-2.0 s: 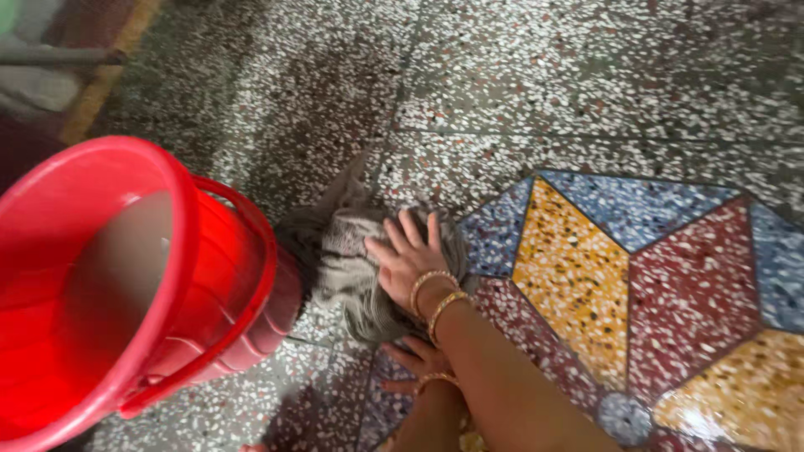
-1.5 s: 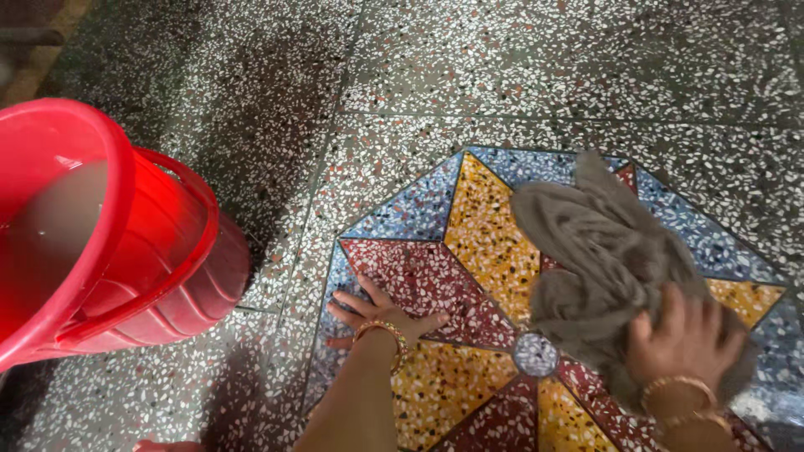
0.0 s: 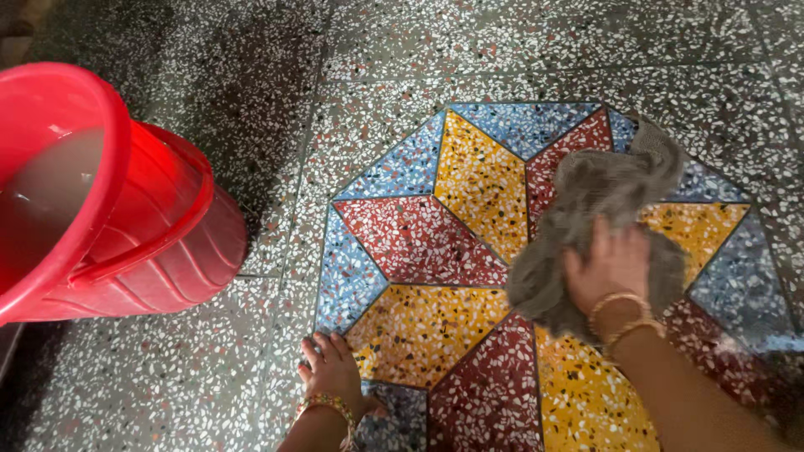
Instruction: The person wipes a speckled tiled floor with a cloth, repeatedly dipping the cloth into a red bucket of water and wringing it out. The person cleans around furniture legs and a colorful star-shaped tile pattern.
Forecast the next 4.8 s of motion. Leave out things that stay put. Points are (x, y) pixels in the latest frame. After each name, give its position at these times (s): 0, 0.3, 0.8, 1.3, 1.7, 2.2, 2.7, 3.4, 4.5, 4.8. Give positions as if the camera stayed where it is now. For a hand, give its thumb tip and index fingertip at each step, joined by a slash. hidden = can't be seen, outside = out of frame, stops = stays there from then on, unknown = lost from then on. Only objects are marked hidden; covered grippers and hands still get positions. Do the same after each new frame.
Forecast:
gray cleaning cloth: (593, 232) (386, 297) (598, 322) (553, 437) (471, 424) (671, 306) (394, 296) (398, 285) (383, 385) (383, 385)
red plastic bucket: (100, 201) (100, 201) (100, 201) (100, 201) (100, 201) (100, 201) (39, 204) (69, 259) (211, 310) (259, 384)
left hand: (385, 410)/(329, 331) (382, 404)/(329, 328) (342, 363)/(336, 324) (406, 362)/(401, 328) (413, 336)/(397, 296) (339, 267)/(316, 219) (71, 240)/(41, 247) (107, 329)/(83, 368) outside outside
right hand: (565, 252)/(603, 214) (381, 347)/(383, 296) (640, 344)/(669, 308) outside/(533, 440) (516, 449)/(503, 399) (684, 340)/(733, 332) (391, 314)/(401, 270) (393, 311)/(402, 269) (315, 292)/(312, 273) outside/(217, 392)

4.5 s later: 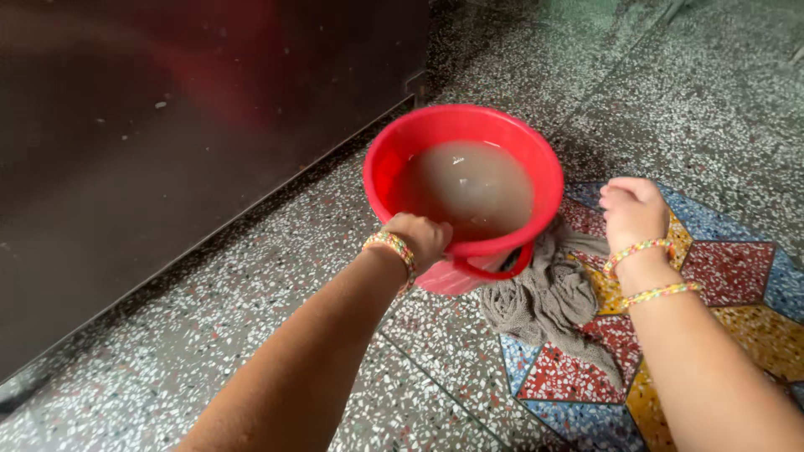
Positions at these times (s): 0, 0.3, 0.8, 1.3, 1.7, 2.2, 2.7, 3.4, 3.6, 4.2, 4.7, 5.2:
gray cleaning cloth: (546, 299) (546, 299) (546, 299) (546, 299) (546, 299) (546, 299) (546, 299) (540, 279) (524, 272) (348, 324) (428, 374) (528, 374)
red plastic bucket: (462, 195) (449, 254) (328, 358) outside outside outside stops
left hand: (452, 256)/(438, 236) (377, 329)/(381, 323) outside outside outside outside (201, 365)/(205, 364) (299, 396)/(266, 344) (303, 402)/(264, 343) (298, 401)/(264, 341) (287, 408)/(264, 343) (295, 400)/(272, 339)
right hand: (609, 187)/(608, 181) (507, 225)/(523, 204) (344, 303)/(355, 266) (130, 396)/(169, 357) outside outside (383, 304)/(387, 301) (557, 269)/(573, 253) (527, 269)/(552, 248) (328, 365)/(328, 319) (508, 348)/(509, 319) (563, 415)/(584, 403)

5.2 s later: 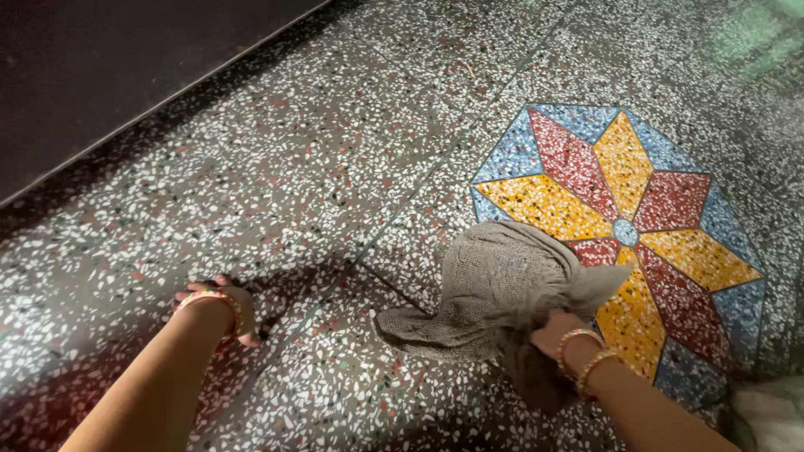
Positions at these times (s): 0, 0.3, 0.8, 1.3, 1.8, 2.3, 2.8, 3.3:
gray cleaning cloth: (509, 299) (377, 345) (357, 291) (366, 243) (276, 160) (218, 212) (415, 157) (359, 298)
left hand: (256, 342)/(216, 276) (258, 311)/(202, 277) (224, 287)/(162, 265) (257, 279)/(169, 273) (253, 275)/(167, 272) (251, 291)/(164, 271) (257, 278)/(168, 271) (255, 276)/(166, 255)
right hand: (538, 333)/(554, 320) (384, 380)/(383, 352) (462, 180)/(460, 172) (363, 220)/(393, 190) (269, 153)/(275, 120) (220, 203)/(200, 183) (433, 149)/(440, 126) (375, 300)/(360, 268)

